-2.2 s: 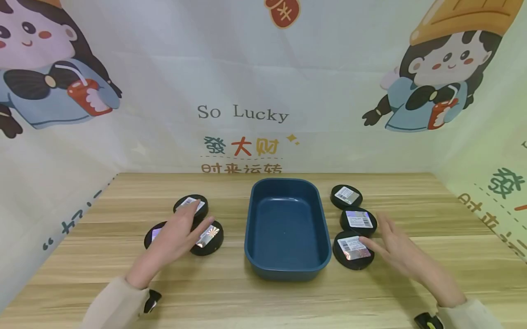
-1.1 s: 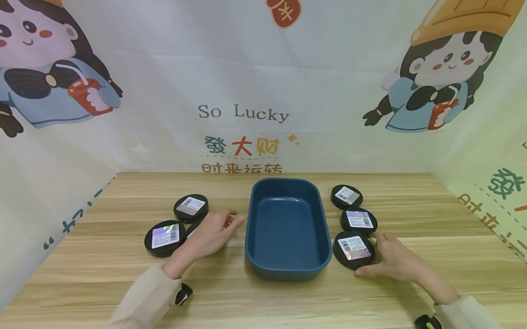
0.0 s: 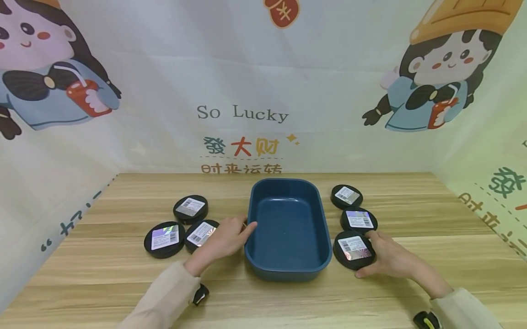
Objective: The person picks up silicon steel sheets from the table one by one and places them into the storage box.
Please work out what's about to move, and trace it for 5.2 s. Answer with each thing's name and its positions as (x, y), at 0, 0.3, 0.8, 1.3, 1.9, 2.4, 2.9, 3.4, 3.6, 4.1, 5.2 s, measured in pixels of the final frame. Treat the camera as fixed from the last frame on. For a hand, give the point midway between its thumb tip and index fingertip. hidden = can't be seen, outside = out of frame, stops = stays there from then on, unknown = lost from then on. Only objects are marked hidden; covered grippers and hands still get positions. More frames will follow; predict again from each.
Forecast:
black round disc with label: (354, 249) (354, 250) (353, 250) (353, 249) (354, 247) (354, 233) (344, 230) (327, 225) (320, 222) (303, 208) (289, 188)
right hand: (347, 249) (346, 249) (344, 249) (344, 248) (344, 243) (343, 230) (332, 227) (317, 221) (311, 218) (296, 205) (282, 187)

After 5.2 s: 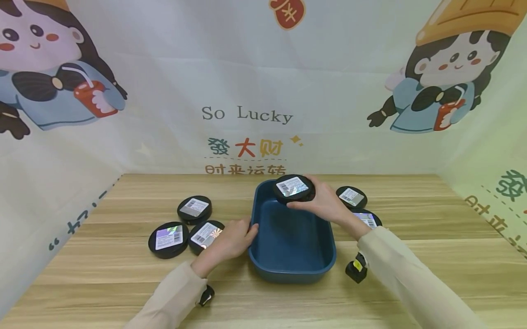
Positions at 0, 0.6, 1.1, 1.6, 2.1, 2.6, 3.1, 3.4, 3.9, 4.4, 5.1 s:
black round disc with label: (293, 189) (288, 198) (284, 203) (285, 208) (287, 211) stops
right hand: (286, 188) (282, 195) (279, 201) (281, 204) (283, 212) (285, 217) (286, 219) (287, 218) (288, 202) (296, 196) (324, 202)

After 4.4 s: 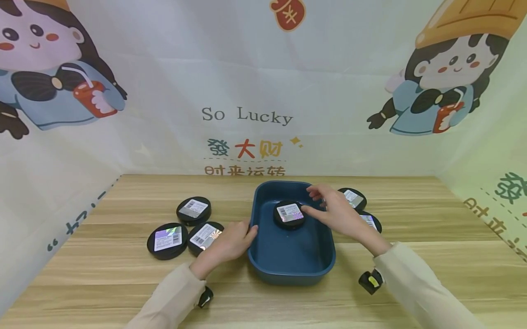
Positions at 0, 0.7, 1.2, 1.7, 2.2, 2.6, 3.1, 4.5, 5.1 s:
right hand: (296, 197) (324, 203) (342, 207) (352, 210) (354, 217) (352, 222) (351, 224) (351, 224) (352, 215)

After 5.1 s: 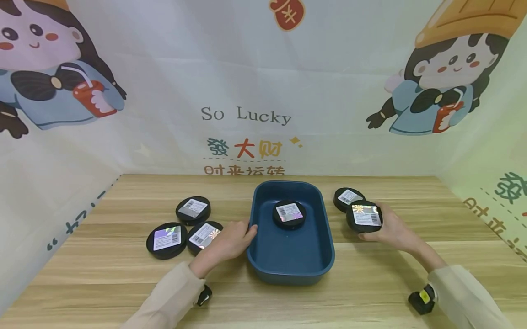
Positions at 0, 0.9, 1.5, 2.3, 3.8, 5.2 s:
black round disc with label: (365, 217) (356, 219) (351, 216) (337, 207) (300, 183) (288, 191)
right hand: (351, 215) (343, 216) (338, 213) (324, 205) (292, 182) (279, 190)

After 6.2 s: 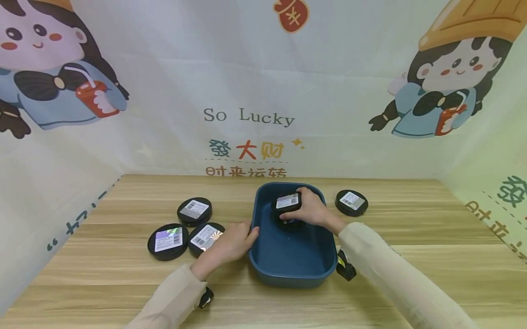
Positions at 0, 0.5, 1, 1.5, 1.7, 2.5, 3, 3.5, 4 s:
right hand: (282, 200) (282, 204) (282, 206) (281, 205) (281, 205) (282, 205) (292, 203) (299, 187) (320, 183)

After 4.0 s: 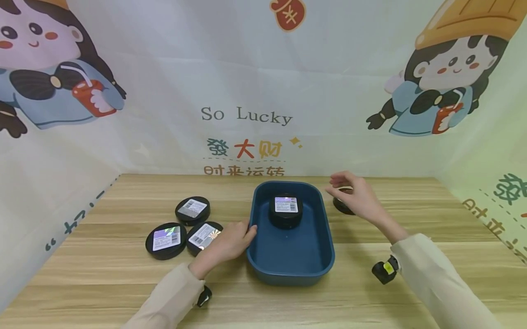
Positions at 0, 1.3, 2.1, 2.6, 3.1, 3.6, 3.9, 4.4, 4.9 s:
right hand: (318, 181) (351, 190) (339, 202) (338, 203) (337, 202) (340, 202) (342, 196) (339, 193) (335, 192)

